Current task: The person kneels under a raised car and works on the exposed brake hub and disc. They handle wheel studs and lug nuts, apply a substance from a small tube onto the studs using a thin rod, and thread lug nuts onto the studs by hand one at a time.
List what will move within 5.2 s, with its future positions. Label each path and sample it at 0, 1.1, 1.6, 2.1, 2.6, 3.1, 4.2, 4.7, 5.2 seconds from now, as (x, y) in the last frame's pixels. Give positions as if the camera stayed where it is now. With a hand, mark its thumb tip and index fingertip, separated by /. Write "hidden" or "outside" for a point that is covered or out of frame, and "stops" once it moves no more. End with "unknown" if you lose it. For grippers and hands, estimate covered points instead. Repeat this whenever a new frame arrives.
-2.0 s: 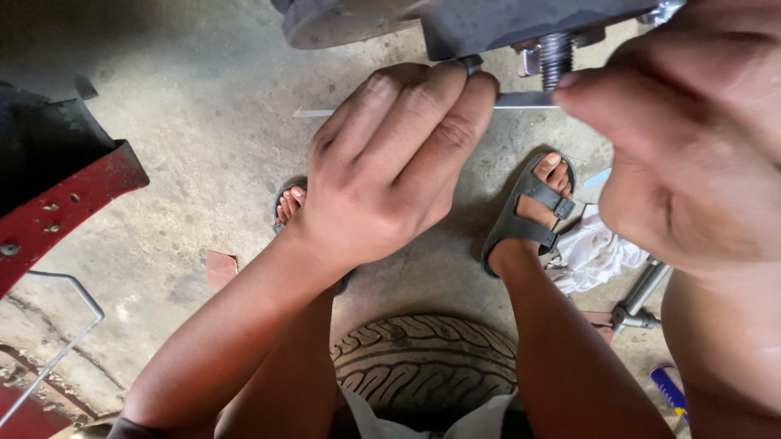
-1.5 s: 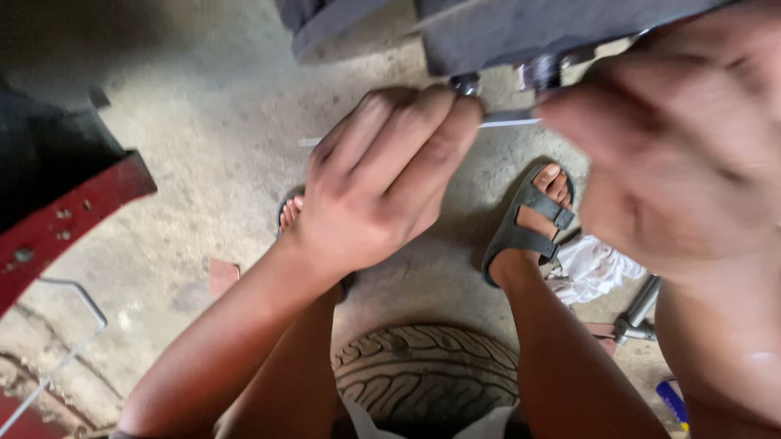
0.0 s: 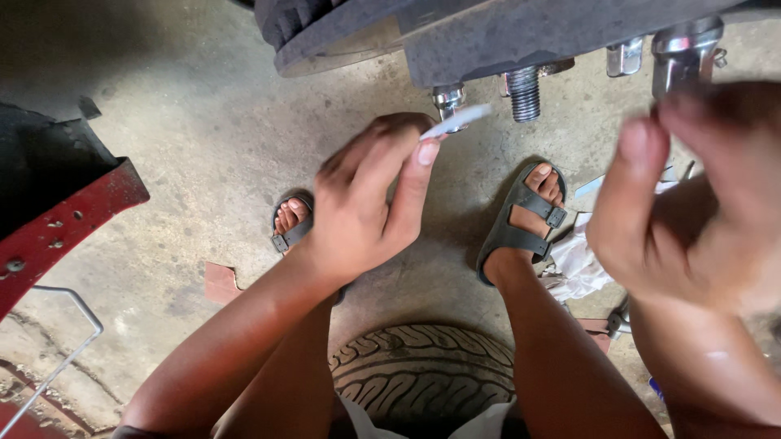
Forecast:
white hacksaw blade: (430, 133) (464, 120) (490, 170) (493, 158) (459, 149) (443, 147) (433, 157) (440, 151) (246, 257)
brake disc and hub with studs: (500, 29) (514, 30) (510, 22) (484, 44) stops
left hand: (427, 139)/(425, 125) (468, 141)/(476, 154) (496, 176)/(490, 164) (505, 164)/(526, 126) (487, 149)/(544, 115) (493, 156)/(556, 103) (465, 160)/(582, 99) (491, 162)/(575, 106) (267, 277)/(278, 240)
right hand: (631, 137)/(641, 127) (664, 78)/(643, 105) (630, 65)/(619, 130) (758, 128)/(765, 84) (713, 93)/(723, 55) (699, 87)/(704, 51) (713, 101)/(715, 63) (703, 120)/(705, 84) (494, 296)/(462, 255)

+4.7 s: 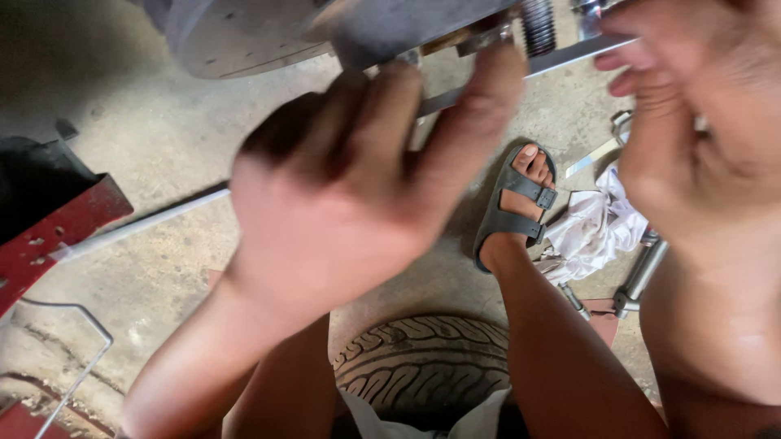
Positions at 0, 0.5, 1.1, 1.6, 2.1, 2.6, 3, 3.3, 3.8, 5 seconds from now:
white hacksaw blade: (378, 122) (156, 230) (228, 212) (229, 207) (306, 220) (334, 116) (335, 116) (338, 115) (337, 123) (325, 119)
left hand: (422, 126)/(488, 56) (174, 246)/(197, 215) (58, 235)/(148, 223) (73, 227)/(170, 232) (441, 231)/(430, 172) (374, 134)/(432, 73) (382, 128)/(444, 59) (383, 132)/(450, 58) (390, 134)/(458, 57) (386, 126)/(441, 56)
right hand: (643, 61)/(641, 23) (451, 264)/(418, 227) (483, 252)/(469, 222) (516, 225)/(485, 208) (505, 205)/(484, 180) (585, 115)/(578, 87) (581, 116)/(574, 88) (584, 108)/(577, 83) (584, 104)/(576, 79) (589, 80)/(574, 58)

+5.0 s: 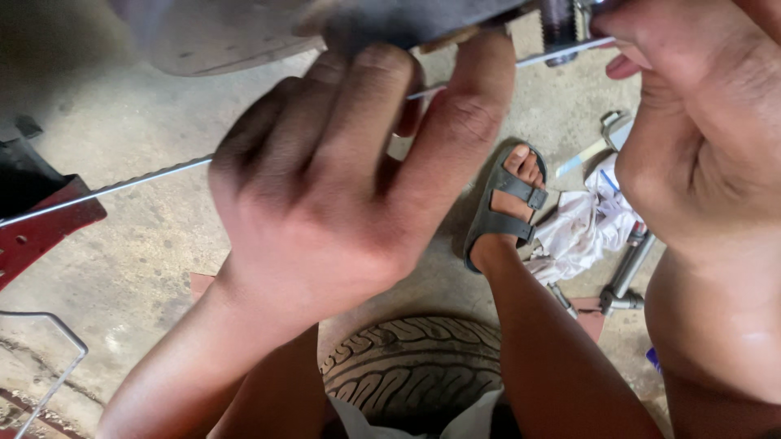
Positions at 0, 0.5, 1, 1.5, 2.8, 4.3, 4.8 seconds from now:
white hacksaw blade: (323, 124) (351, 118) (324, 126) (333, 129) (334, 139) (324, 190) (344, 131)
brake disc and hub with studs: (397, 15) (397, 15) (397, 15) (397, 15) (406, 16) (424, 14) (424, 14)
left hand: (390, 133)/(455, 58) (405, 134)/(465, 78) (385, 131)/(433, 71) (410, 136)/(463, 70) (401, 124)/(363, 131) (426, 161)/(427, 131) (307, 158)/(267, 157)
right hand: (606, 86)/(591, 63) (624, 74)/(610, 49) (623, 67)/(609, 41) (634, 56)/(620, 29) (540, 87)/(547, 45) (631, 100)/(630, 73) (597, 86)/(599, 66)

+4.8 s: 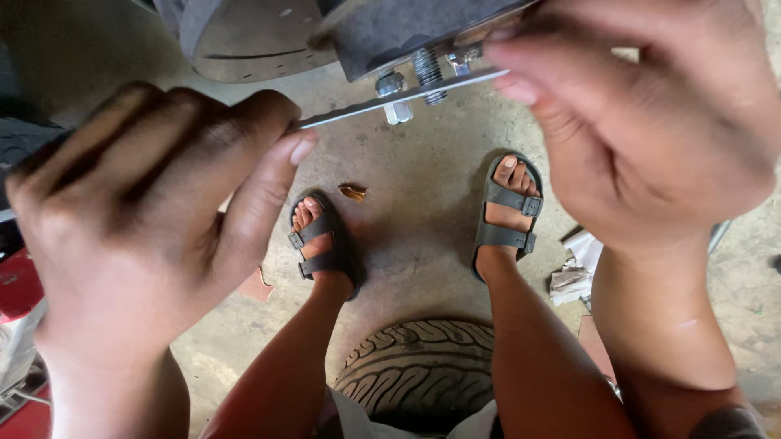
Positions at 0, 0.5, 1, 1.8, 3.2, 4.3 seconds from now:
white hacksaw blade: (311, 122) (402, 116) (410, 108) (409, 107) (392, 116) (351, 117)
left hand: (287, 144)/(255, 142) (332, 137)/(323, 127) (328, 145)/(330, 135) (326, 141)/(327, 131) (302, 151)/(304, 140) (249, 141)/(250, 139)
right hand: (536, 88)/(522, 70) (533, 85)/(519, 67) (534, 78)/(518, 64) (533, 92)/(513, 80) (502, 101)/(475, 99) (497, 89)/(458, 97)

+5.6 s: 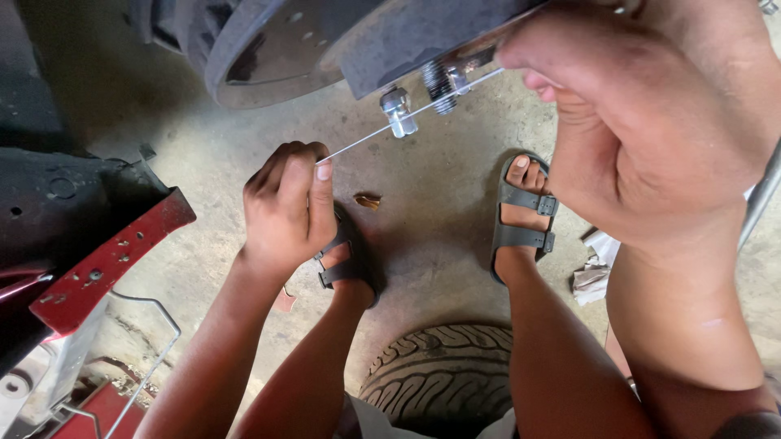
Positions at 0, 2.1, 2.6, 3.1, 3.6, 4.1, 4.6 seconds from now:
white hacksaw blade: (403, 119) outside outside outside (327, 234) hidden hidden
right hand: (557, 96)/(514, 90) outside outside (553, 438)/(513, 427) (471, 116)/(471, 142) (484, 122)/(512, 141) (451, 136)/outside

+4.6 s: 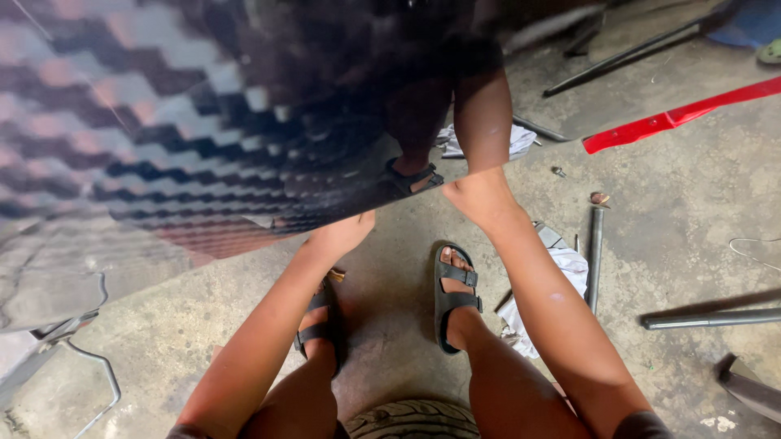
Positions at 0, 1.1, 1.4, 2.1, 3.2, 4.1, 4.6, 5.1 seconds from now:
left hand: (396, 168)/(394, 136) (390, 154)/(386, 137) (386, 155)/(386, 134) (369, 165)/(367, 141) (360, 156)/(353, 137) (391, 149)/(388, 131) (387, 155)/(385, 132) (380, 154)/(382, 129)
right hand: (428, 161)/(441, 96) (418, 161)/(430, 95) (416, 156)/(427, 104) (404, 157)/(418, 168) (416, 149)/(435, 175) (434, 129)/(448, 148) (429, 138)/(441, 154) (427, 135)/(431, 142)

